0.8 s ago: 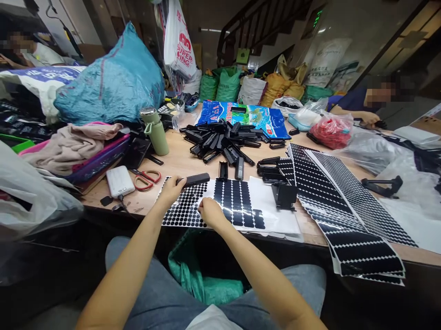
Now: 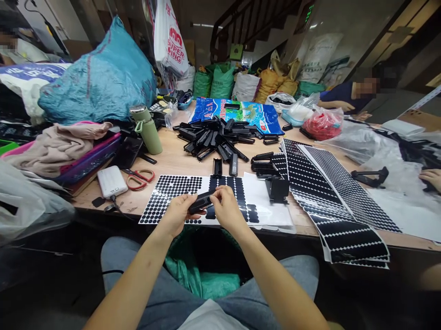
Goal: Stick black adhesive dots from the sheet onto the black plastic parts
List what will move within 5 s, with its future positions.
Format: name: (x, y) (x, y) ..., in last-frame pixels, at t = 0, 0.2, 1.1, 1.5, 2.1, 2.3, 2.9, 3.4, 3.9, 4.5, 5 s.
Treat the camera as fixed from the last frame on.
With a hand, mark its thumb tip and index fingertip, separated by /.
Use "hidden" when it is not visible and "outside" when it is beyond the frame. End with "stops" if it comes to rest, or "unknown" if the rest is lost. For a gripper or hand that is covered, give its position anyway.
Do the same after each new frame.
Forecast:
black plastic part: (202, 202) (204, 203) (219, 209) (220, 216) (222, 220) (222, 221) (222, 221) hidden hidden hidden hidden
black plastic part: (218, 167) (218, 167) (218, 167) (218, 167) (218, 167) (218, 167) (218, 167) (218, 167) (213, 164) (207, 205) (215, 210)
left hand: (199, 194)/(201, 199) (203, 196)/(204, 201) (209, 203)/(212, 206) (215, 207)/(216, 210) (220, 209)/(219, 215) (220, 209)/(219, 215) (220, 211)/(218, 216) (222, 218)/(221, 222) (214, 168)/(213, 168) (203, 200)/(204, 202) (211, 204)/(212, 207)
right hand: (213, 195)/(213, 200) (215, 197)/(214, 200) (254, 203)/(256, 205) (231, 213)/(231, 219) (230, 216)/(230, 222) (230, 217)/(229, 222) (230, 216)/(228, 223) (235, 201)/(243, 197) (203, 219)/(200, 220) (221, 199)/(220, 204) (225, 204)/(224, 209)

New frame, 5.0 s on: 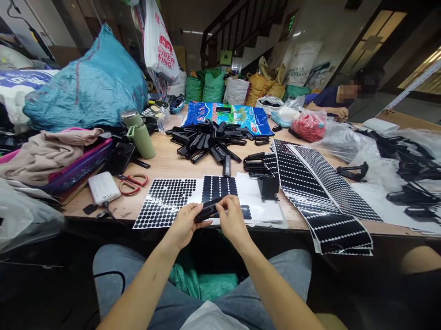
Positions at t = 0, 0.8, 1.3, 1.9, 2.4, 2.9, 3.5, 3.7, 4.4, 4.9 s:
black plastic part: (209, 210) (218, 215) (216, 215) (218, 217) hidden hidden hidden hidden hidden hidden
black plastic part: (227, 166) (227, 166) (227, 166) (227, 166) (228, 164) (191, 189) (180, 206) (185, 205) (199, 209) (220, 211)
left hand: (205, 204)/(206, 208) (216, 220)/(215, 208) (221, 221)/(220, 208) (224, 223)/(222, 209) (229, 265)/(236, 234) (181, 193)/(175, 182) (182, 208)/(176, 201) (188, 208)/(181, 201) (206, 212)/(198, 204) (220, 212)/(212, 206)
right hand: (219, 204)/(217, 209) (245, 204)/(245, 208) (226, 213)/(225, 218) (226, 214)/(225, 219) (224, 175)/(232, 171) (200, 195)/(200, 187) (196, 190)/(195, 194) (200, 200)/(200, 203) (212, 206)/(211, 210) (240, 206)/(245, 204)

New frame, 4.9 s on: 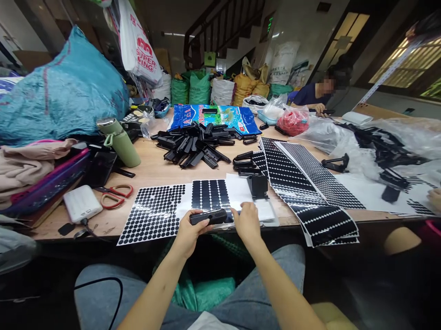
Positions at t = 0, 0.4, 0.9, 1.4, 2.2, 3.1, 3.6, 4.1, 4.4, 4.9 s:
black plastic part: (196, 159) (196, 159) (196, 159) (196, 159) (196, 159) (196, 159) (196, 159) (195, 157) (204, 179) (210, 216)
left hand: (209, 218)/(201, 212) (210, 218)/(203, 213) (209, 220)/(203, 213) (209, 228)/(203, 218) (209, 229)/(203, 219) (202, 196)/(204, 192) (190, 157)/(193, 158) (196, 160)/(198, 161) (197, 171)/(200, 176) (204, 207)/(205, 214)
right hand: (231, 209)/(235, 206) (238, 211)/(241, 210) (236, 211)/(236, 215) (228, 218)/(231, 222) (229, 218)/(230, 222) (223, 210)/(223, 217) (229, 213)/(230, 220) (228, 215)/(229, 222) (238, 199)/(238, 206) (232, 208)/(231, 215)

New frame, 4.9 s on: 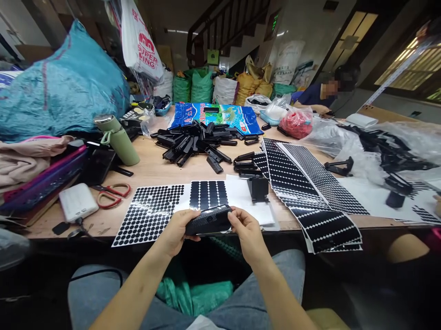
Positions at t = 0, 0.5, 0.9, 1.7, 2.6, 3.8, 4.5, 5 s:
black plastic part: (209, 221) (208, 228) (205, 231) (139, 263) (183, 258) hidden hidden hidden
black plastic part: (214, 164) (214, 164) (214, 164) (214, 164) (214, 164) (210, 172) (213, 214) (212, 223)
left hand: (202, 211)/(203, 218) (201, 216)/(201, 228) (198, 222)/(197, 234) (132, 250)/(134, 256) (180, 252)/(180, 264) (212, 183)/(207, 175) (212, 223)/(212, 210) (217, 231)/(220, 215)
right hand: (231, 213)/(230, 220) (231, 219)/(230, 225) (225, 222)/(225, 225) (173, 221)/(173, 225) (196, 222)/(201, 219) (240, 220)/(243, 220) (242, 224)/(243, 223) (225, 221)/(224, 227)

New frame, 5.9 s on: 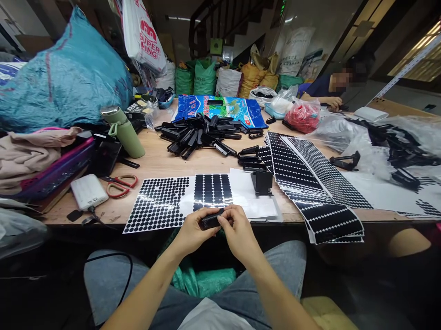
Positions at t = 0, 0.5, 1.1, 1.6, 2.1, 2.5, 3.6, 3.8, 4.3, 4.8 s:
black plastic part: (211, 220) (156, 249) (149, 245) (197, 250) hidden hidden hidden hidden hidden hidden
black plastic part: hidden hidden hidden (248, 161) (225, 171) (205, 178) (160, 202) (168, 212) (180, 217) (198, 213)
black plastic part: hidden hidden hidden (251, 167) (231, 177) (215, 185) (193, 198) stops
black plastic part: hidden hidden hidden (247, 156) (226, 168) (211, 177) (177, 181) stops
left hand: (221, 227)/(221, 211) (160, 255)/(163, 236) (165, 247)/(166, 228) (192, 260)/(200, 239) (213, 236)/(218, 222) (191, 202)/(196, 186) (161, 204)/(161, 201) (171, 212)/(171, 207) (185, 217)/(186, 211) (195, 215)/(194, 211)
right hand: (222, 217)/(221, 222) (182, 214)/(181, 215) (175, 229)/(175, 234) (210, 194)/(215, 191) unknown

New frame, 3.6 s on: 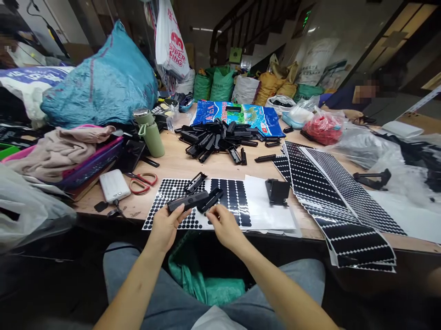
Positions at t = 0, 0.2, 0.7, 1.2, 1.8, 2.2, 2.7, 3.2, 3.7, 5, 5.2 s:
black plastic part: (187, 202) (196, 213) (207, 219) (222, 217) (222, 217) (226, 218) (228, 223) (228, 226) (230, 226) hidden hidden
black plastic part: (210, 200) (210, 200) (210, 200) (210, 200) (210, 200) (210, 200) (210, 200) (210, 200) (210, 200) (213, 199) (203, 192)
left hand: (184, 203)/(183, 200) (194, 213)/(193, 208) (208, 220)/(208, 214) (215, 218)/(214, 214) (215, 215)/(213, 211) (217, 217)/(216, 214) (219, 222)/(219, 219) (220, 226)/(220, 221) (218, 225)/(218, 220) (217, 208)/(212, 202) (204, 196)/(199, 195)
right hand: (208, 214)/(207, 218) (213, 209)/(213, 213) (220, 213)/(219, 218) (239, 211)/(243, 208) (252, 214)/(249, 216) (246, 213)/(246, 217) (244, 216)/(244, 222) (246, 219)/(244, 222) (251, 217)/(253, 217) (241, 230)/(240, 235) (247, 217)/(246, 221)

